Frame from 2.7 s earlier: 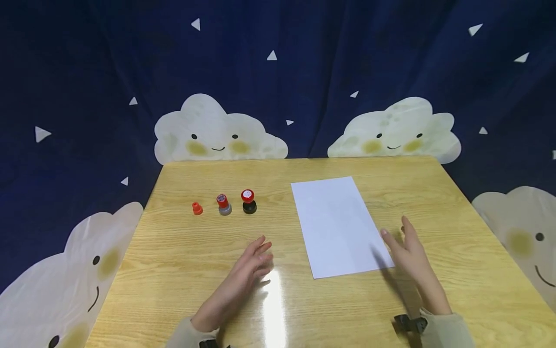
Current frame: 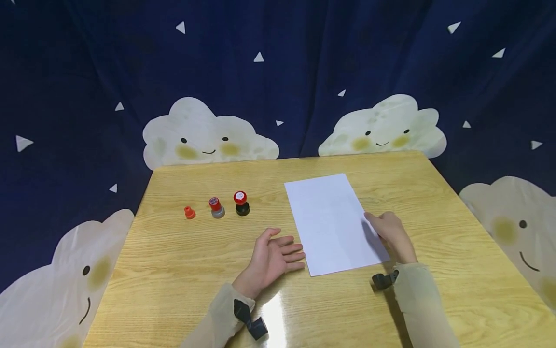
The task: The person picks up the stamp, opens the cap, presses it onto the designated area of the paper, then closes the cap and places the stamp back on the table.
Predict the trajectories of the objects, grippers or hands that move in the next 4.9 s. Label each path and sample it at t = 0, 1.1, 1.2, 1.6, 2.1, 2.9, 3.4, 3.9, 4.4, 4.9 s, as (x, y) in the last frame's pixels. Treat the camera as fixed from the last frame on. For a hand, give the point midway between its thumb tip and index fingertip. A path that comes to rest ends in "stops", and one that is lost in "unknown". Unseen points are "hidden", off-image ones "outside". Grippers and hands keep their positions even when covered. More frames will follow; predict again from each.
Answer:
white sheet of paper: (332, 222) (327, 221) (327, 220) (325, 219) (326, 219) (324, 220) (325, 219) (323, 223) (317, 226) (311, 228)
left hand: (289, 234) (290, 234) (291, 234) (296, 234) (306, 235) (303, 240) (304, 236) (301, 238) (295, 237) (284, 236)
right hand: (374, 221) (368, 223) (367, 223) (367, 223) (366, 224) (368, 224) (363, 224) (364, 219) (356, 229) (348, 227)

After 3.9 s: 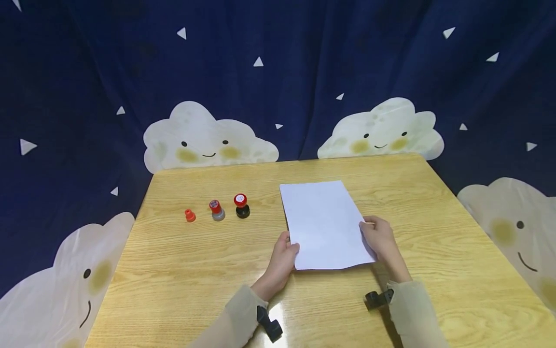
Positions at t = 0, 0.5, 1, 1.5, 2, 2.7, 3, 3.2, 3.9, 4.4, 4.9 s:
white sheet of paper: (322, 224) (317, 227) (311, 229) (305, 232) (297, 247) (298, 242) stops
left hand: (301, 239) (295, 238) (284, 238) (277, 239) (264, 257) (265, 254) (263, 254) (265, 257) (268, 279) stops
right hand: (363, 221) (355, 230) (348, 229) (343, 228) (334, 243) stops

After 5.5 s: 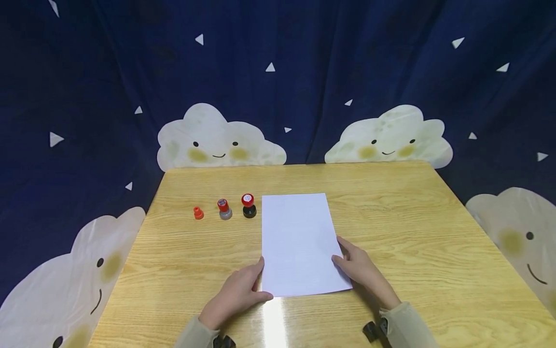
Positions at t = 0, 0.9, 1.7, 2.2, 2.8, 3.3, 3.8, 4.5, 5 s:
left hand: (271, 275) (272, 275) (246, 245) (245, 217) (249, 202) (254, 197) (255, 198) (245, 204) (242, 207)
right hand: (338, 247) (340, 249) (355, 235) (338, 226) (311, 214) (286, 202) (266, 209) (250, 203) (248, 205)

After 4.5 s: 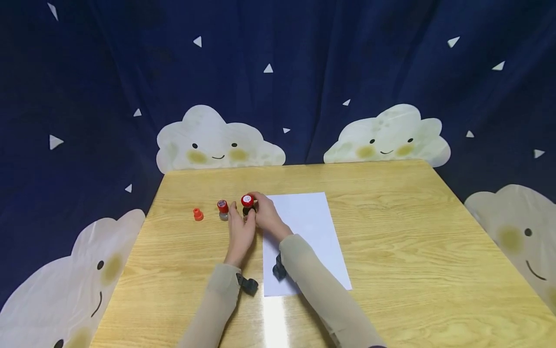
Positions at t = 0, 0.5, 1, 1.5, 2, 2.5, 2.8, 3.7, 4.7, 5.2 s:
red and black stamp: (248, 205) (248, 205) (249, 205) (255, 203) (266, 221) (276, 262) (279, 276) (279, 281) (283, 269) (284, 269)
left hand: (245, 204) (242, 208) (244, 205) (253, 205) (265, 224) (274, 260) (278, 271) (279, 277) (278, 268) (280, 269)
right hand: (250, 204) (248, 206) (250, 207) (256, 206) (267, 226) (275, 266) (274, 275) (275, 280) (279, 266) (279, 266)

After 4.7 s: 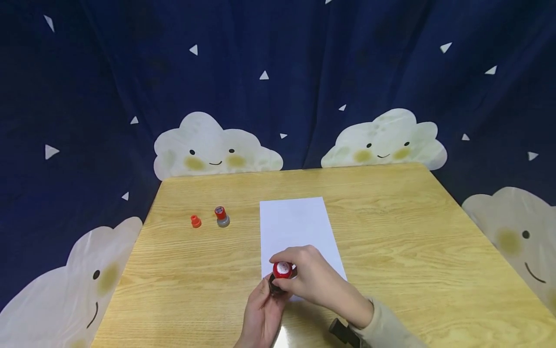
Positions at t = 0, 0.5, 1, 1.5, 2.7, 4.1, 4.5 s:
red and black stamp: (281, 275) (282, 275) (283, 268) (287, 216) (273, 206) stops
round black stamp cap: hidden (277, 289) (277, 288) (282, 288) (288, 293) (287, 293) (281, 293)
left hand: (276, 274) (277, 274) (276, 272) (281, 277) (288, 281) (287, 282) (281, 283)
right hand: (276, 272) (277, 272) (278, 262) (282, 213) (269, 203) stops

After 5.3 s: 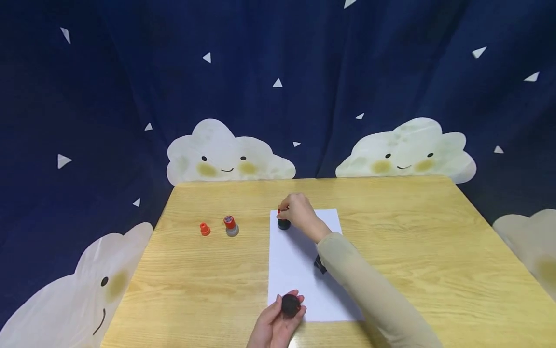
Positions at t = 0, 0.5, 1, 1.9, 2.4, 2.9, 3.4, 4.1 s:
red and black stamp: (283, 217) (284, 218) (284, 219) (284, 219) (285, 215) (292, 202) (299, 232) (294, 284)
round black stamp cap: (290, 304) (292, 308) (290, 307) (288, 306) (288, 307) (288, 303) (289, 294) (286, 294)
left hand: (291, 293) (293, 296) (291, 295) (289, 295) (289, 295) (288, 292) (287, 284) (285, 282)
right hand: (281, 215) (281, 215) (280, 215) (281, 218) (282, 213) (290, 200) (299, 234) (293, 282)

